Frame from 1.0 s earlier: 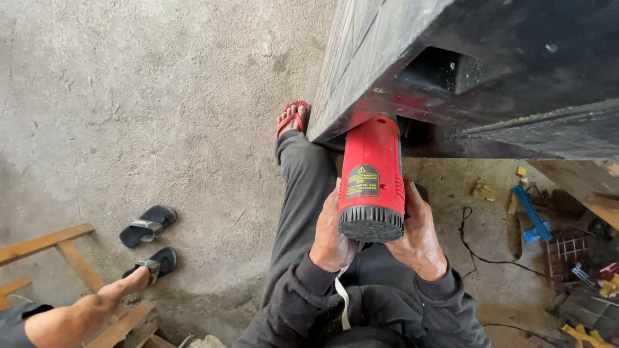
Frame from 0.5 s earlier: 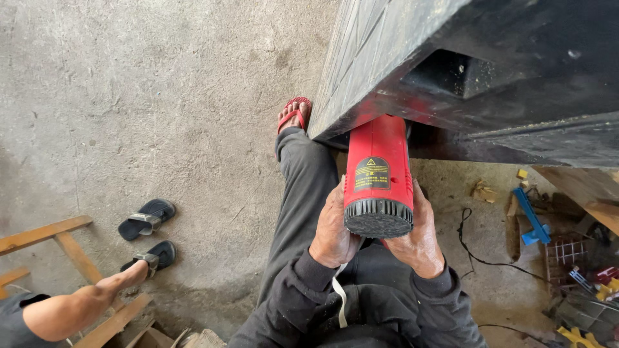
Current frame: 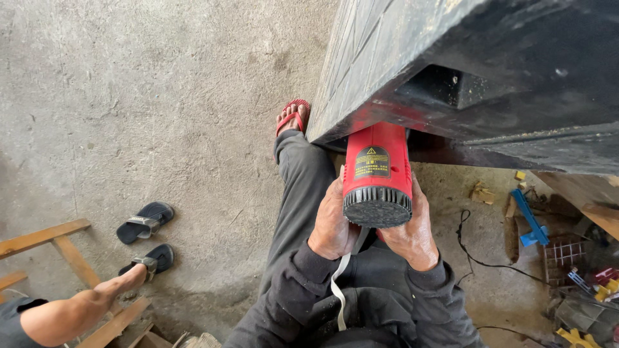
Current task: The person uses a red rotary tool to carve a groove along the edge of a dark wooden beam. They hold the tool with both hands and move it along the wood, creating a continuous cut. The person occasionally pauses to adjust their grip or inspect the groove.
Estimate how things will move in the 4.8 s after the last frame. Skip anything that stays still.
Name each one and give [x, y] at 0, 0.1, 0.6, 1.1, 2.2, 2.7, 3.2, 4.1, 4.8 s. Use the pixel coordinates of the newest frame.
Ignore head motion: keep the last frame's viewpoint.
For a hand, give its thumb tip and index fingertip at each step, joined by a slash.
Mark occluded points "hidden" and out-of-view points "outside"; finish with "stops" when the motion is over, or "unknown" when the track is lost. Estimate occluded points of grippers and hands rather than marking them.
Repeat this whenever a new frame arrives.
red and grey heat gun: [377, 164] [379, 164] [386, 160] [382, 169] [371, 254] [361, 252] [360, 245] [355, 279] outside
left hand: [338, 174]/[370, 171] [340, 173]/[370, 168] [349, 159]/[376, 149] [346, 174]/[370, 158] [313, 329]/[312, 296] unknown
right hand: [369, 202]/[384, 167] [370, 202]/[385, 166] [377, 188]/[386, 165] [374, 201]/[389, 166] [362, 309]/[374, 273] [365, 299]/[365, 275] [374, 287]/[368, 265] [353, 325]/[373, 285] outside

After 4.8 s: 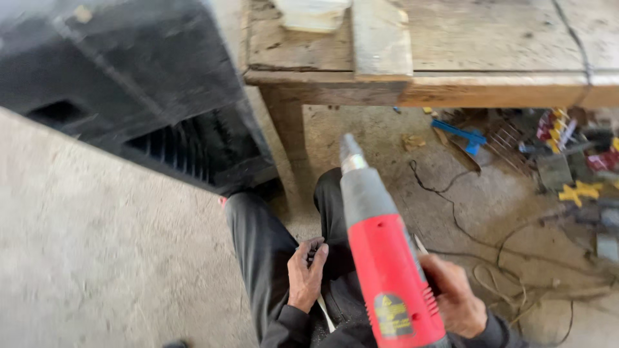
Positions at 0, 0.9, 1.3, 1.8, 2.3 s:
red and grey heat gun: [385, 259] outside outside outside outside
left hand: [324, 248]/[320, 241] [335, 230]/[332, 224] [377, 201]/[374, 197] [356, 220]/[354, 215] [444, 168]/[443, 156]
right hand: [402, 293]/[407, 263] outside outside outside outside

